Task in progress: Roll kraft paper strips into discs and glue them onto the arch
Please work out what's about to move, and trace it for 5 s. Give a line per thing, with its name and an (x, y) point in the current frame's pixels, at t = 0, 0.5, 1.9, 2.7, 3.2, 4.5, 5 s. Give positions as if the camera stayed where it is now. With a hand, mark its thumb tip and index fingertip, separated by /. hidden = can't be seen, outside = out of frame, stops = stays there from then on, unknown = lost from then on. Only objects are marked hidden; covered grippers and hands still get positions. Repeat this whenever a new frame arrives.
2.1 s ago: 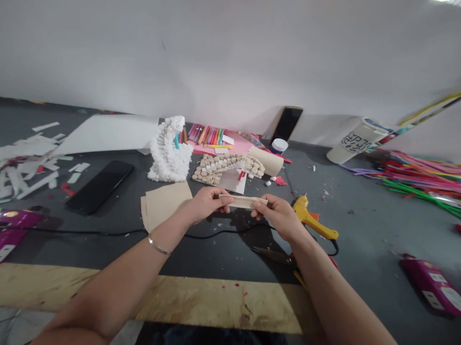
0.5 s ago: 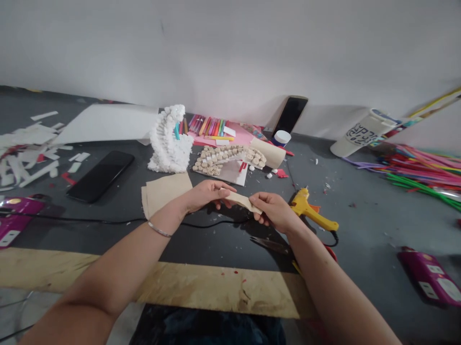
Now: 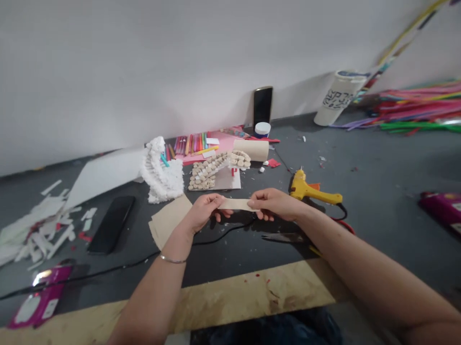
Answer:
kraft paper strip: (236, 204) (239, 201) (241, 196) (240, 196) (241, 194) stops
left hand: (227, 196)/(228, 204) (228, 199)/(231, 194) (223, 193)/(228, 199) (228, 195)/(224, 197) (226, 199)/(227, 193) (221, 195)/(221, 195) (221, 191)/(223, 196)
right hand: (246, 203)/(253, 210) (249, 199)/(256, 206) (254, 187)/(254, 193) (250, 194)/(255, 195) (254, 193)/(254, 191) (255, 194)/(252, 194) (255, 191)/(252, 194)

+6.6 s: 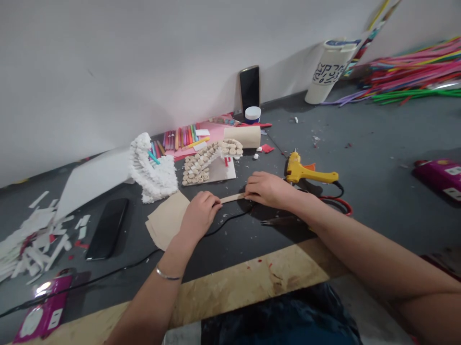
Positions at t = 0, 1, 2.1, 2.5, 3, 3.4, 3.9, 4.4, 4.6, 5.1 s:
kraft paper strip: (232, 198) (232, 196) (227, 190) (231, 186) (234, 186) (231, 187) (234, 191) (232, 194) (236, 199) (235, 195)
left hand: (221, 204)/(220, 205) (219, 198)/(215, 204) (213, 192)/(219, 183) (228, 187)/(225, 181) (225, 190)/(224, 183) (224, 190)/(223, 190) (227, 191)/(227, 193) (231, 197)/(231, 199) (233, 198)/(233, 201) (230, 196)/(229, 198)
right hand: (245, 196)/(248, 197) (247, 191)/(249, 194) (246, 186)/(245, 191) (246, 185)/(240, 188) (247, 185)/(236, 180) (246, 185)/(240, 186) (241, 188)/(242, 189) (236, 198)/(236, 195) (236, 197)/(238, 198) (238, 192)/(241, 193)

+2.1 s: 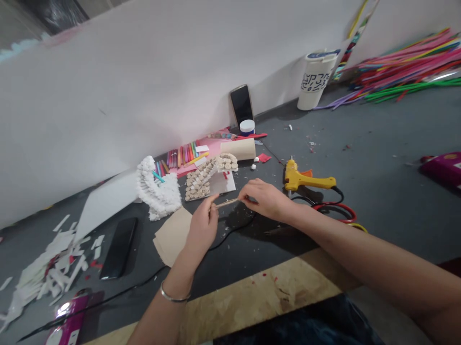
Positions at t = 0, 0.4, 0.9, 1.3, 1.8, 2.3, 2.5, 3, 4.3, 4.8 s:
kraft paper strip: (227, 203) (230, 200) (233, 200) (231, 200) (235, 204) (232, 207) (237, 211) (236, 207) (238, 212) (238, 211)
left hand: (214, 207)/(219, 197) (227, 201)/(225, 195) (224, 204)/(224, 197) (224, 204)/(224, 204) (228, 205)/(228, 206) (232, 210)/(232, 212) (235, 211)/(235, 214) (232, 209)/(231, 211) (228, 216)/(228, 221) (227, 216)/(230, 215)
right hand: (245, 198)/(244, 203) (245, 198)/(238, 201) (245, 197)/(234, 194) (245, 198)/(240, 199) (240, 200)/(242, 202) (236, 211)/(236, 208) (237, 209)/(239, 211) (239, 205)/(242, 205) (247, 205)/(250, 207) (248, 205)/(250, 204)

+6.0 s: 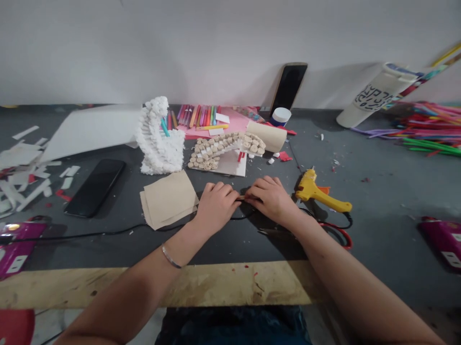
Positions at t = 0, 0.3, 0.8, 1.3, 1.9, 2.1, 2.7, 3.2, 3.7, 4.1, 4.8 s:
left hand: (240, 201)/(237, 200) (240, 199)/(235, 202) (239, 196)/(232, 201) (237, 197)/(235, 198) (241, 196)/(238, 196) (239, 194)/(235, 193) (227, 197)/(224, 199) (222, 195)/(220, 196) (220, 197)/(218, 200) (219, 197)/(216, 201) (233, 198)/(229, 199)

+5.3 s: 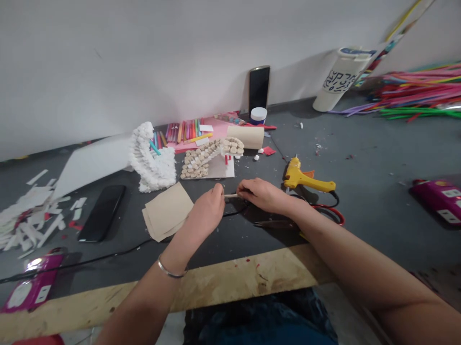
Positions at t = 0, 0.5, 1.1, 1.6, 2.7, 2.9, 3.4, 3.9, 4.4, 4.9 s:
left hand: (221, 195)/(223, 197) (234, 197)/(234, 200) stops

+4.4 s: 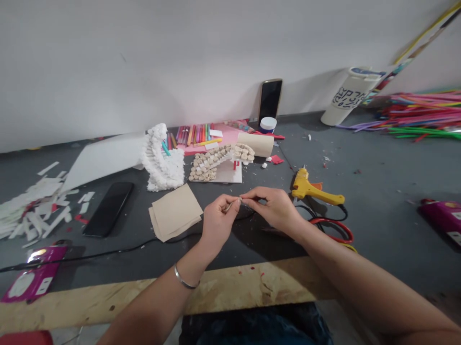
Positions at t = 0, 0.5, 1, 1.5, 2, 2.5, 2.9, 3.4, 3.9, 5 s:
right hand: (244, 199)/(241, 201) (248, 198)/(248, 199) (245, 199)/(243, 201) (244, 198)/(246, 200) (246, 198)/(245, 206) (245, 200)/(242, 198) (247, 197)/(249, 200) (246, 200)/(245, 208) (244, 202)/(240, 201) (244, 205)/(250, 202)

